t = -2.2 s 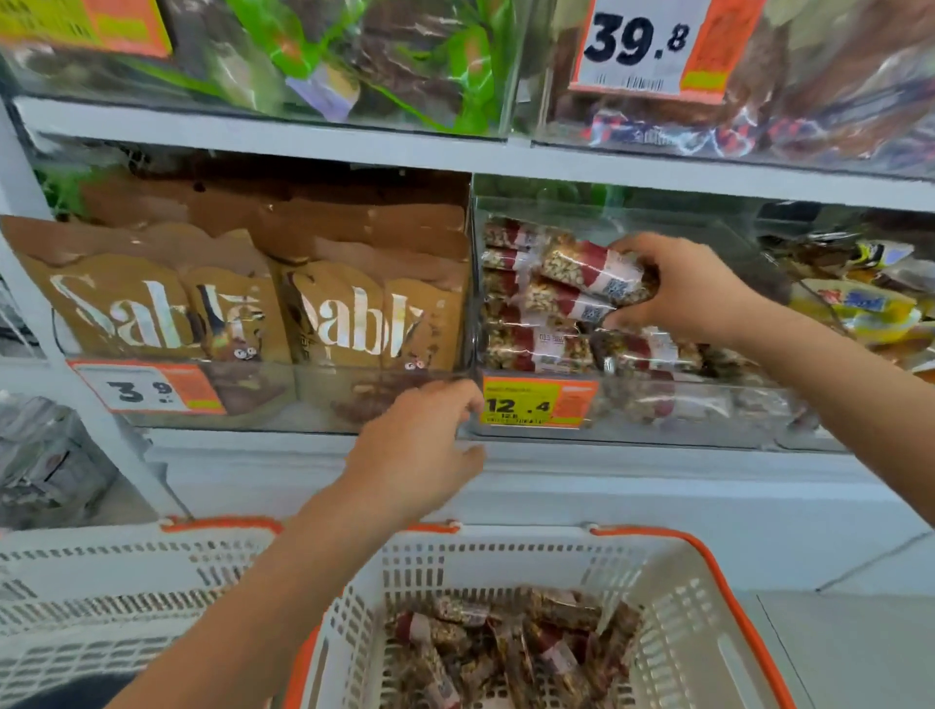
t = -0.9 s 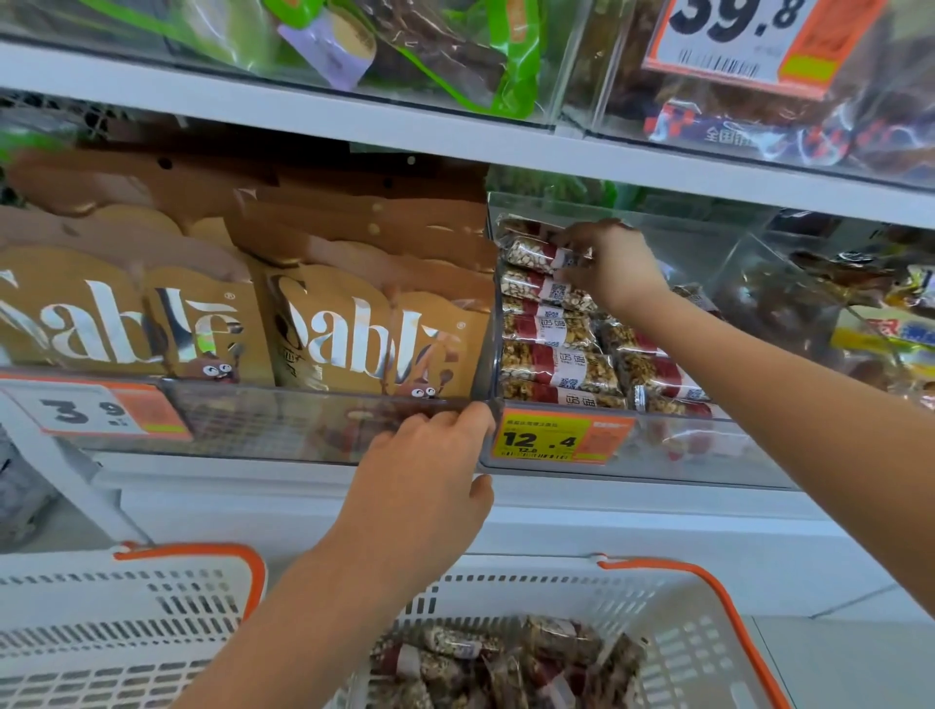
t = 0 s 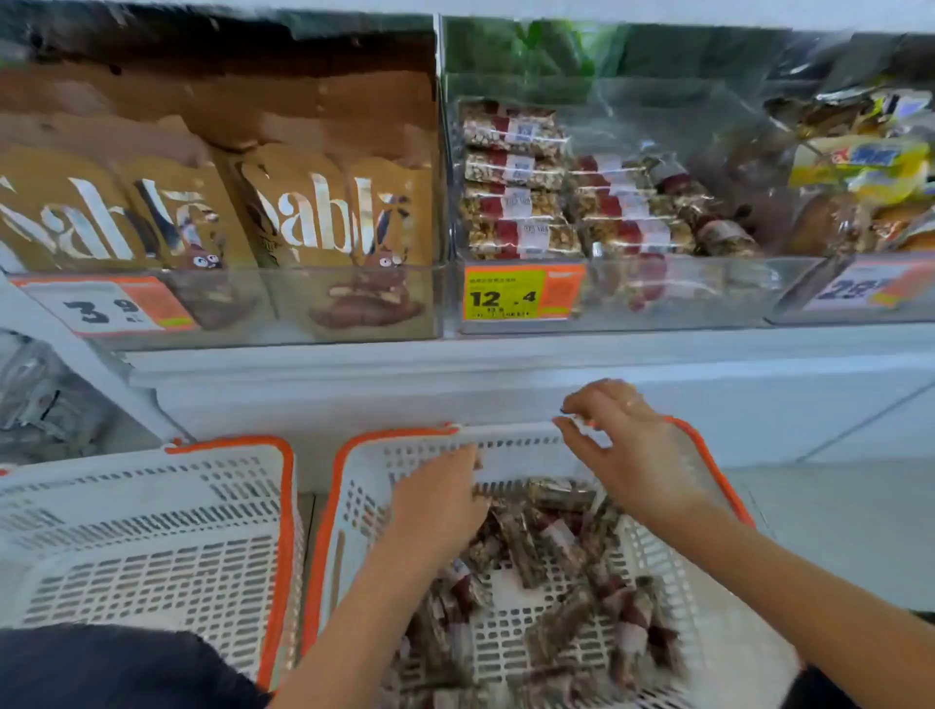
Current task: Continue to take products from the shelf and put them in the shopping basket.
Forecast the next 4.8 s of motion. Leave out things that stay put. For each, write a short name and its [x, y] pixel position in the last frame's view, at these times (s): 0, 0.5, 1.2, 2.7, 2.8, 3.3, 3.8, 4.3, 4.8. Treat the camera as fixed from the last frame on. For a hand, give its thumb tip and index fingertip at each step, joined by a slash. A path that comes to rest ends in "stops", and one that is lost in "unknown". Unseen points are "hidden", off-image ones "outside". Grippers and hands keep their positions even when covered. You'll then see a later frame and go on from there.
nut bar with red band: [434, 636] [434, 636] [440, 613] [503, 548] [494, 542] [456, 480] [566, 176] [514, 195] [519, 196]
nut bar with red band: [561, 624] [561, 624] [553, 608] [561, 640] [552, 634] [533, 543] [585, 152] [513, 160] [513, 156]
left hand: [479, 487]/[481, 465] [412, 639]/[420, 631] [460, 642]/[419, 619] [567, 663]/[500, 505] [556, 659]/[492, 495] [508, 589]/[520, 455] [454, 362]/[443, 327] [458, 340]/[457, 319] [458, 333]/[460, 319]
right hand: [562, 421]/[565, 412] [591, 656]/[553, 600] [553, 640]/[537, 596] [573, 529]/[530, 514] [572, 523]/[531, 509] [546, 468]/[502, 418] [611, 201]/[616, 161] [538, 203]/[534, 134] [516, 187]/[537, 134]

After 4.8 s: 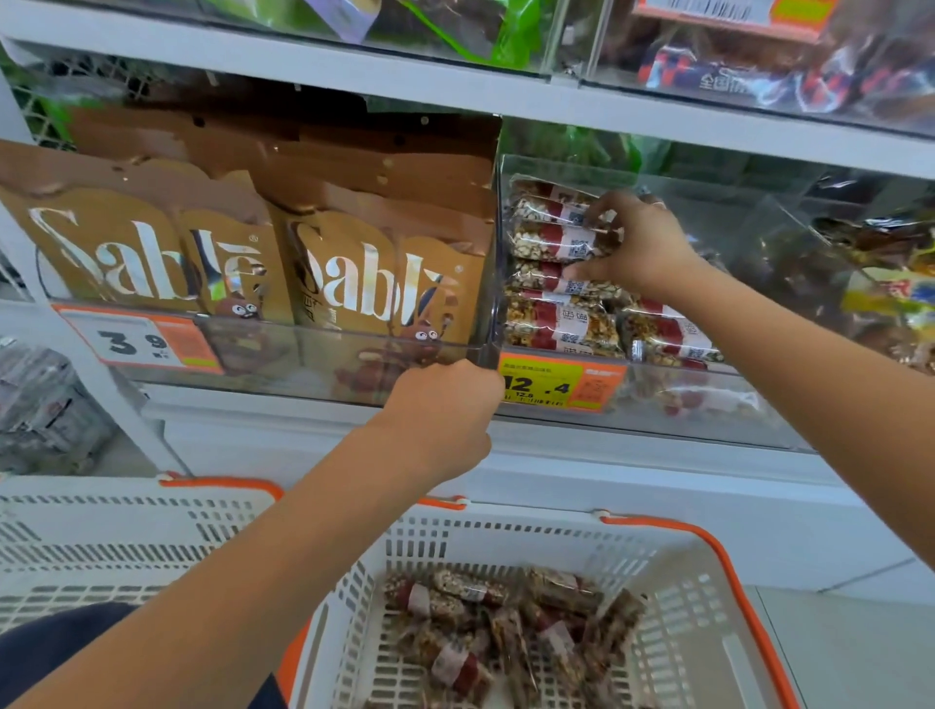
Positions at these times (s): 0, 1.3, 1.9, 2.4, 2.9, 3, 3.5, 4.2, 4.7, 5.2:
nut bar with red band: outside outside outside [412, 636] [489, 645] [499, 659] [501, 671] [676, 344] [558, 303] [560, 301]
nut bar with red band: [513, 655] [513, 655] [512, 644] [557, 644] [579, 705] outside [551, 667] [745, 321] [572, 272] [566, 263]
left hand: [483, 414]/[487, 397] outside outside [449, 677]/[402, 631] [498, 639]/[501, 605] [498, 647]/[512, 613] outside/[539, 632] [534, 523]/[515, 429] [461, 462]/[455, 417] [489, 462]/[483, 410]
right hand: [560, 271]/[587, 223] outside/[566, 670] [509, 677]/[535, 645] [576, 659]/[548, 658] outside/[583, 687] outside/[611, 691] outside/[572, 669] [704, 402]/[738, 321] [592, 320]/[578, 257] [569, 306]/[576, 237]

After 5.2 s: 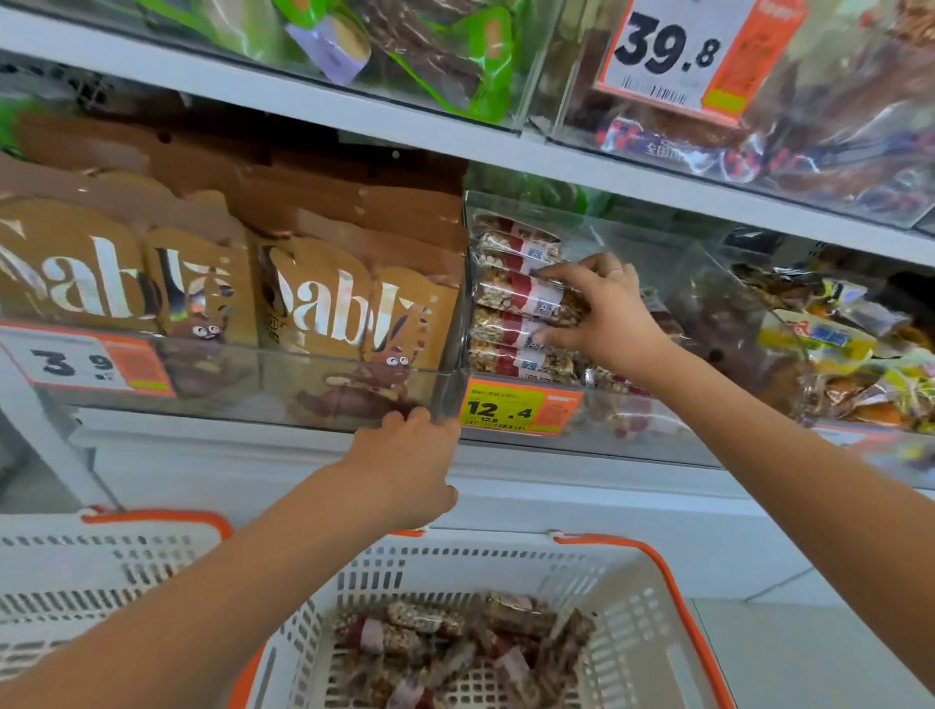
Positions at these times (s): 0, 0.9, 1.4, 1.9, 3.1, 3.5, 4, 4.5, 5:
nut bar with red band: [397, 689] [397, 689] [397, 689] [397, 689] [449, 706] outside [582, 347] [523, 366] [532, 370]
nut bar with red band: [510, 664] [510, 664] [510, 664] [510, 664] outside [530, 646] [600, 311] [529, 332] [532, 328]
left hand: [455, 485]/[448, 434] [452, 485]/[449, 426] [407, 568]/[409, 536] outside [524, 673]/[520, 660] [540, 675]/[592, 609] [440, 469]/[428, 445] [435, 496]/[448, 464] [439, 507]/[452, 480]
right hand: [530, 335]/[536, 272] [541, 320]/[554, 278] [587, 538]/[592, 530] outside/[539, 674] [521, 666]/[483, 624] [549, 627]/[500, 538] [617, 370]/[618, 320] [544, 378]/[537, 305] [528, 348]/[539, 289]

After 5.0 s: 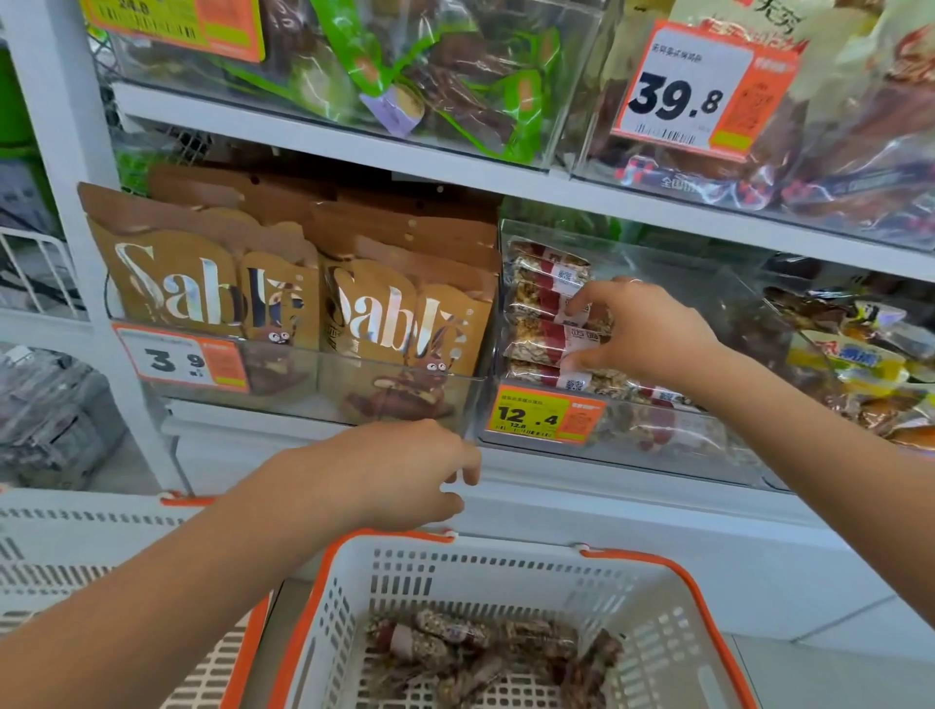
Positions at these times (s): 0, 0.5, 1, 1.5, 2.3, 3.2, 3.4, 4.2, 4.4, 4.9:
nut bar with red band: [411, 643] [411, 643] [411, 643] [396, 646] [483, 603] [513, 559] [543, 536] [631, 293] [626, 307] [628, 303]
nut bar with red band: [453, 629] [453, 629] [453, 629] [439, 626] [522, 631] [552, 582] [590, 518] [640, 270] [629, 285] [630, 275]
left hand: [470, 496]/[482, 475] [459, 502]/[472, 481] [410, 678]/[411, 642] [391, 654]/[396, 613] [477, 658]/[497, 638] [559, 642]/[562, 576] [600, 566]/[591, 533] [524, 403]/[466, 419] [528, 402]/[461, 408] [529, 401]/[463, 411]
right hand: [555, 358]/[565, 306] [569, 383]/[586, 351] [506, 706]/[496, 636] [466, 641]/[462, 602] [526, 645]/[510, 622] [584, 626]/[551, 547] [624, 563]/[587, 479] [647, 298]/[641, 270] [637, 307]/[637, 291] [634, 295]/[639, 259]

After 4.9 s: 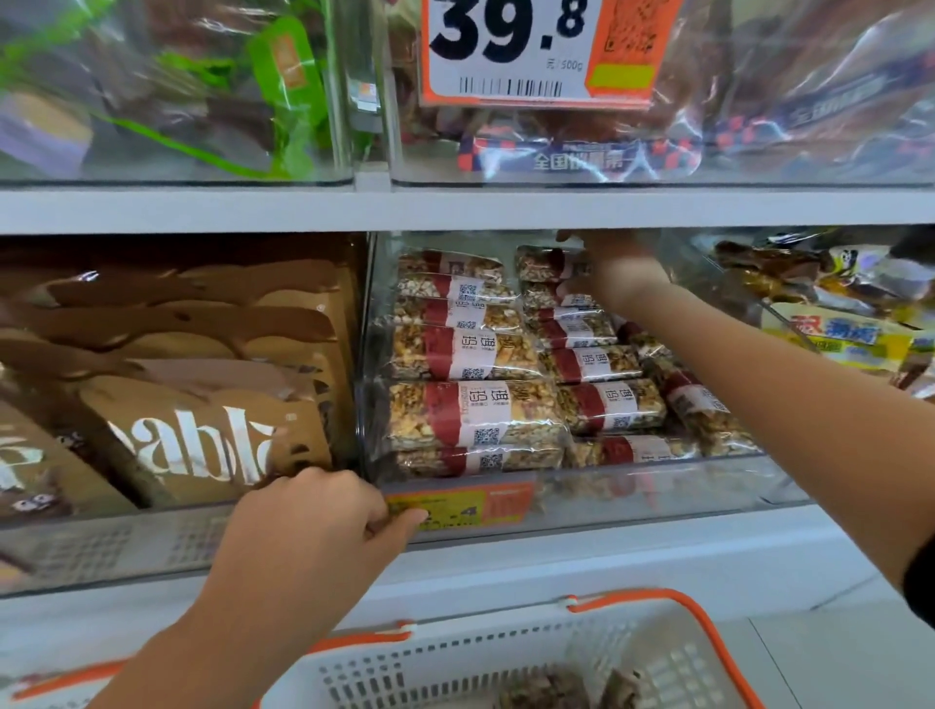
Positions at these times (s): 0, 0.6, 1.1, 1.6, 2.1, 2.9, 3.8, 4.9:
left hand: [432, 499]/[337, 543] [432, 496]/[358, 536] [425, 492]/[361, 534] [429, 609]/[387, 635] outside outside outside outside
right hand: [565, 289]/[563, 241] [589, 272]/[578, 246] [587, 278]/[582, 245] [687, 478]/[713, 465] outside outside outside outside

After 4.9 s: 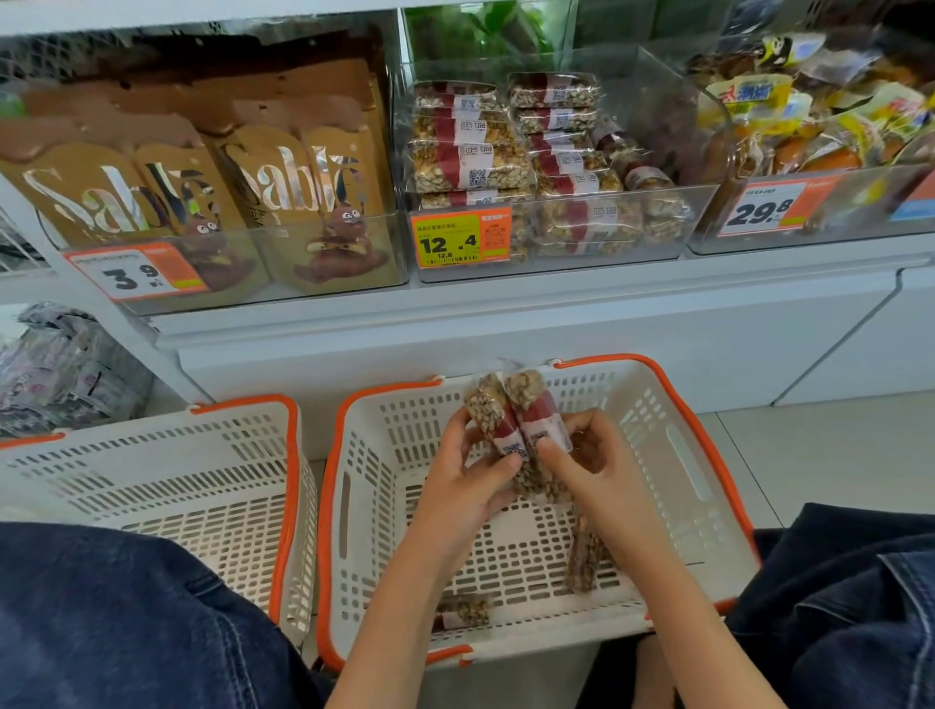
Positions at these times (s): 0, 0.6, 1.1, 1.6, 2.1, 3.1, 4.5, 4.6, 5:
nut bar with red band: [498, 424] [512, 408] [600, 173] [559, 124] [566, 138] stops
nut bar with red band: [539, 418] [549, 399] [631, 141] [562, 97] [561, 109] stops
nut bar with red band: [445, 493] [445, 493] [445, 493] hidden hidden [456, 483] [493, 422] [484, 386] [481, 303]
nut bar with red band: [584, 556] [584, 556] [584, 556] [584, 556] [584, 556] [584, 556] [545, 420] [544, 391] [568, 294]
left hand: [519, 455]/[497, 398] [537, 442]/[507, 375] [416, 286]/[443, 264] [458, 225]/[456, 219] [469, 231]/[461, 210] [457, 466]/[455, 456] [487, 407]/[495, 404] [483, 369]/[495, 370] [481, 278]/[497, 267]
right hand: [536, 443]/[549, 432] [529, 446]/[532, 395] [608, 196]/[621, 153] [571, 127]/[568, 80] [566, 133]/[564, 83] [570, 445]/[584, 423] [521, 402]/[524, 408] [520, 371]/[515, 378] [566, 273]/[546, 291]

